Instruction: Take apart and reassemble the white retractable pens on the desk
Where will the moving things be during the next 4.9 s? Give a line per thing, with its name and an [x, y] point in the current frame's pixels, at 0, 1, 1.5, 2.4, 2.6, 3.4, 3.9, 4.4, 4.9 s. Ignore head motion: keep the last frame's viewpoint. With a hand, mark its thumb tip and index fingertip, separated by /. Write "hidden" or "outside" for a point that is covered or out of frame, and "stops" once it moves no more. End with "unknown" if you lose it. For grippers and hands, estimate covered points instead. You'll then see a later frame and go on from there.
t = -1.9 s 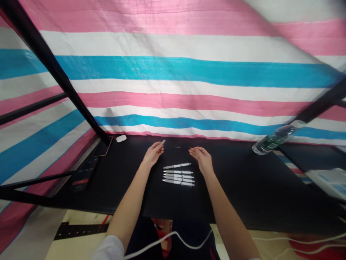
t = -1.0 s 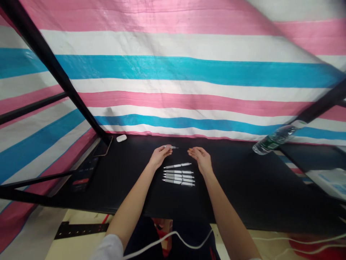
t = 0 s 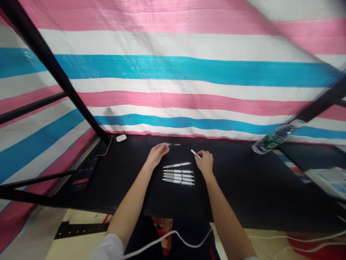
white retractable pen (barrel): [196, 154] [198, 144] [203, 145] [185, 150] stops
grey pen grip section: [165, 145] [165, 145] [165, 145] [170, 148] [172, 150] stops
left hand: [165, 143]/[166, 144] [165, 144]/[166, 144] [166, 144]/[166, 144] [171, 148]/[172, 148] [174, 150]/[174, 150] [174, 150]/[175, 149] [172, 147]/[172, 150] [172, 148]/[171, 150] [172, 149]/[172, 147]
right hand: [196, 154]/[196, 155] [200, 147]/[201, 148] [207, 144]/[205, 149] [190, 151]/[189, 150] [187, 152]/[186, 150] [189, 150]/[187, 151] stops

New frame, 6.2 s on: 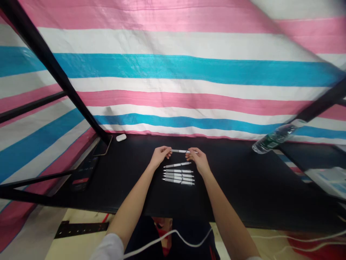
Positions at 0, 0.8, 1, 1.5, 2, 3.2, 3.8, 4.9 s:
white retractable pen (barrel): [182, 151] [189, 147] [197, 153] [201, 151] [202, 153] [182, 151] stops
grey pen grip section: [175, 150] [180, 146] [189, 157] [191, 153] [192, 153] [175, 151] stops
left hand: [172, 148]/[172, 150] [167, 144]/[169, 146] [167, 144]/[169, 146] [168, 144]/[169, 147] [168, 144]/[170, 147] [173, 151]/[174, 151] [172, 150]/[173, 146] [172, 161]/[173, 161]
right hand: [189, 149]/[189, 150] [198, 146]/[197, 145] [204, 144]/[204, 145] [217, 147]/[213, 151] [218, 147]/[213, 153] [188, 154]/[188, 150] [188, 154]/[187, 148] [183, 161]/[183, 161]

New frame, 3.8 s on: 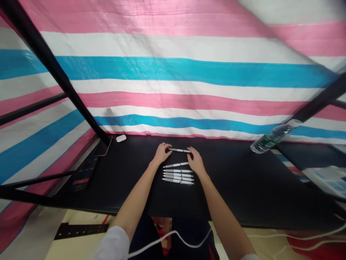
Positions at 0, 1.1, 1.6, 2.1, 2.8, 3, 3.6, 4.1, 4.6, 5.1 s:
white retractable pen (barrel): [178, 165] [178, 161] [182, 152] stops
grey pen grip section: [169, 166] [170, 160] [173, 150] stops
left hand: [171, 151]/[172, 147] [172, 161]/[173, 161] [171, 152]/[172, 150] [170, 149]/[169, 153] [172, 153]/[172, 147] [171, 152]/[171, 151] [172, 154]/[172, 149] [172, 153]/[172, 153] stops
right hand: [187, 154]/[186, 148] [182, 161]/[182, 161] [188, 151]/[187, 153] [187, 152]/[187, 152] [188, 151]/[188, 151] [188, 151]/[188, 151] [188, 151]/[188, 151] [188, 151]/[188, 151] [188, 151]/[188, 151] [183, 156]/[186, 156]

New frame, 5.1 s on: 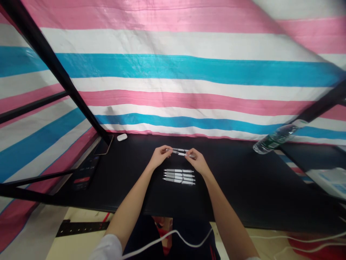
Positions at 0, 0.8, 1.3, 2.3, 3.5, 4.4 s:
white retractable pen (barrel): [183, 154] [188, 155] [189, 155] [188, 157] [197, 148] [198, 152]
grey pen grip section: [173, 152] [164, 145] [166, 154] hidden [167, 152] [164, 149]
thin pen ink refill: hidden [175, 149] [179, 150] [178, 155] [179, 162] [179, 162]
left hand: [173, 151]/[173, 150] [165, 144]/[165, 144] [165, 155]/[165, 154] [174, 155]/[175, 155] [166, 154]/[170, 151] [166, 144]/[168, 145]
right hand: [185, 155]/[188, 156] [187, 156]/[183, 153] [188, 156]/[184, 152] [186, 156]/[182, 155] [197, 149]/[194, 145] [197, 147]/[195, 147]

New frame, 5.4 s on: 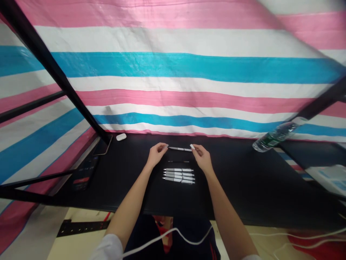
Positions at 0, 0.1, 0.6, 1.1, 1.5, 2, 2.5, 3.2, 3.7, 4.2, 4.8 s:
white retractable pen (barrel): [194, 149] [193, 151] [195, 156] [196, 156] [201, 158] stops
thin pen ink refill: [178, 161] [178, 161] [178, 161] [178, 161] [178, 161] [178, 161] [179, 150] [178, 147] [179, 147] [180, 148] [178, 156]
left hand: [167, 148]/[167, 147] [166, 149]/[167, 148] [164, 152]/[165, 151] [164, 153]/[166, 150] [165, 150]/[166, 149] [171, 160]/[170, 161] [173, 150]/[173, 151] [168, 144]/[169, 147] [171, 148]/[170, 147] [174, 150]/[173, 149] [172, 155]/[173, 156]
right hand: [192, 149]/[191, 146] [191, 150]/[189, 148] [195, 156]/[193, 155] [193, 155]/[193, 154] [189, 155]/[187, 155] [185, 161]/[184, 162] [187, 151]/[186, 151] [194, 147]/[192, 146] [196, 146]/[193, 146] [193, 146]/[191, 147] [183, 156]/[183, 156]

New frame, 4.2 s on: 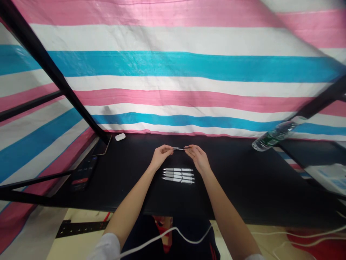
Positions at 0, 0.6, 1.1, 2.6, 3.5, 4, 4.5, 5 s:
grey pen grip section: hidden hidden hidden [161, 145] [161, 144] [163, 146] [167, 148] [170, 149]
thin pen ink refill: [179, 148] [177, 156] [177, 159] [178, 160] [178, 159] [178, 153] stops
left hand: [174, 150]/[173, 149] [171, 155]/[173, 156] [170, 159]/[171, 159] [162, 143]/[165, 144] [162, 144]/[162, 143] [164, 144]/[164, 144] [168, 147]/[169, 147] [172, 148]/[174, 148]
right hand: [192, 146]/[190, 146] [183, 156]/[182, 156] [184, 160]/[181, 160] [192, 152]/[188, 152] [185, 159]/[185, 161] [186, 154]/[186, 155] [184, 154]/[184, 156] [187, 149]/[185, 147]

